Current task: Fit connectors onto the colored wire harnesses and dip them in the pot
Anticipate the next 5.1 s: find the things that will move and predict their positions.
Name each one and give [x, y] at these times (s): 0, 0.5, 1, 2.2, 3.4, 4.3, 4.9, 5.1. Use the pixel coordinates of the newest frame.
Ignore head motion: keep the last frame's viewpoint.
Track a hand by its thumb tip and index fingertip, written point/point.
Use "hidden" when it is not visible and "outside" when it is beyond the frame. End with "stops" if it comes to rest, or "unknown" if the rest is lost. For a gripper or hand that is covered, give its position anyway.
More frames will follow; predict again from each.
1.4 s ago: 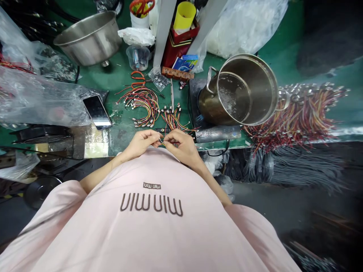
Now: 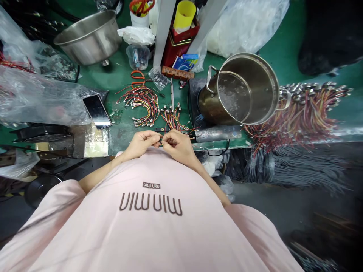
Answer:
red, yellow and black wire harness: [162, 142] [161, 141] [163, 142] [162, 143] [163, 143] [171, 144] [175, 141] [175, 140]
left hand: [160, 137]/[161, 139] [160, 135]/[162, 135] [158, 134]/[162, 135] [153, 131]/[155, 134] [153, 132]/[156, 135] [150, 131]/[151, 127] [164, 147]/[162, 152] [161, 146]/[164, 143]
right hand: [164, 141]/[164, 146] [165, 142]/[163, 143] [176, 139]/[170, 146] [174, 150]/[172, 149] [181, 142]/[175, 149] [181, 147]/[179, 153] [185, 139]/[187, 147] [190, 137]/[187, 145]

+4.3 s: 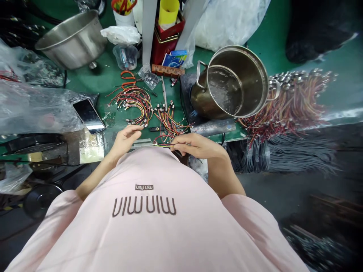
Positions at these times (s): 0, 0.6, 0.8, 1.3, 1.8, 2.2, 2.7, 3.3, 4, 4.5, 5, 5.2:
left hand: [143, 133]/[144, 129] [158, 148]/[157, 153] [155, 146]/[158, 144] [143, 131]/[150, 128] [155, 147]/[161, 140] [154, 147]/[159, 137] [153, 142]/[154, 135] stops
right hand: [175, 146]/[173, 153] [178, 138]/[180, 146] [182, 136]/[180, 144] [186, 144]/[184, 150] [162, 151]/[161, 152] [162, 146]/[161, 149] [163, 146]/[160, 147] [161, 145]/[162, 152] [160, 142]/[159, 144] [167, 146]/[163, 149] [167, 146]/[162, 148] [163, 151]/[162, 147]

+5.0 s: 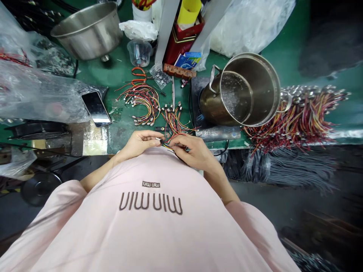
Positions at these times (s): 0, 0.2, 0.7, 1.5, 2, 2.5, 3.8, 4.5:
red, yellow and black wire harness: [170, 146] [172, 146] [171, 145] [169, 145] [169, 141] [173, 140] [175, 134] [182, 128]
left hand: [161, 143]/[162, 136] [161, 141]/[162, 136] [162, 142]/[164, 141] [164, 143]/[160, 144] [159, 137]/[159, 138] [164, 135]/[164, 134] [145, 132]/[147, 132] [145, 136]/[146, 135]
right hand: [175, 147]/[170, 148] [171, 151]/[170, 147] [179, 144]/[173, 149] [168, 145]/[165, 148] [177, 145]/[170, 132] [165, 143]/[157, 134] [175, 127]/[177, 126] [144, 119]/[142, 119]

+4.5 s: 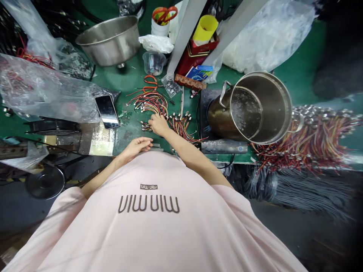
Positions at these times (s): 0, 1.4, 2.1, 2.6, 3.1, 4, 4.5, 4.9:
red, yellow and black wire harness: [159, 115] [173, 137] [182, 125] [223, 114] [176, 159] [190, 175] [192, 178] [196, 182]
left hand: [152, 142]/[152, 141] [169, 159]/[163, 163] [175, 149]/[171, 156] [164, 137]/[167, 142] [175, 144]/[180, 149] [167, 145]/[169, 143] [164, 144]/[169, 139] [167, 150]/[173, 148]
right hand: [152, 124]/[150, 124] [179, 130]/[170, 117] [186, 113]/[183, 121] [222, 113]/[207, 128] [234, 169]/[228, 156] [169, 153]/[165, 148] [173, 160]/[171, 152] [170, 157]/[173, 158]

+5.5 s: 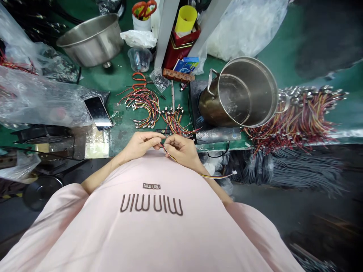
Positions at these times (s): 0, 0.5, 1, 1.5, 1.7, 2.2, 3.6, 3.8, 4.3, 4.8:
left hand: [160, 139]/[165, 138] [160, 135]/[162, 133] [160, 138]/[162, 136] [168, 138]/[167, 135] [172, 135]/[172, 132] [171, 134]/[170, 136] [169, 145]/[168, 142] [167, 144]/[167, 141] [166, 145]/[165, 143] [166, 147]/[166, 146]
right hand: [165, 145]/[166, 147] [165, 148]/[167, 146] [165, 145]/[164, 148] [174, 148]/[174, 147] [182, 156]/[185, 147] [176, 153]/[177, 150] [174, 146]/[170, 151] [173, 146]/[170, 149] [173, 149]/[171, 152] [171, 148]/[170, 150]

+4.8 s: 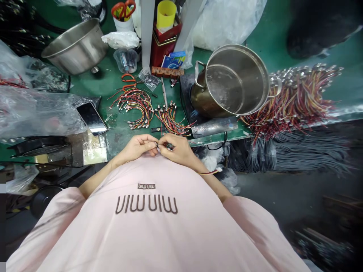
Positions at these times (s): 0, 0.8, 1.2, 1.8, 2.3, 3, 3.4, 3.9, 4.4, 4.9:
left hand: [157, 145]/[158, 144] [151, 133]/[154, 135] [150, 135]/[154, 136] [151, 134]/[153, 135] [153, 136]/[153, 138] [157, 138]/[155, 139] [155, 141]/[154, 143] [154, 139]/[153, 142] [154, 139]/[152, 143] [155, 143]/[151, 148]

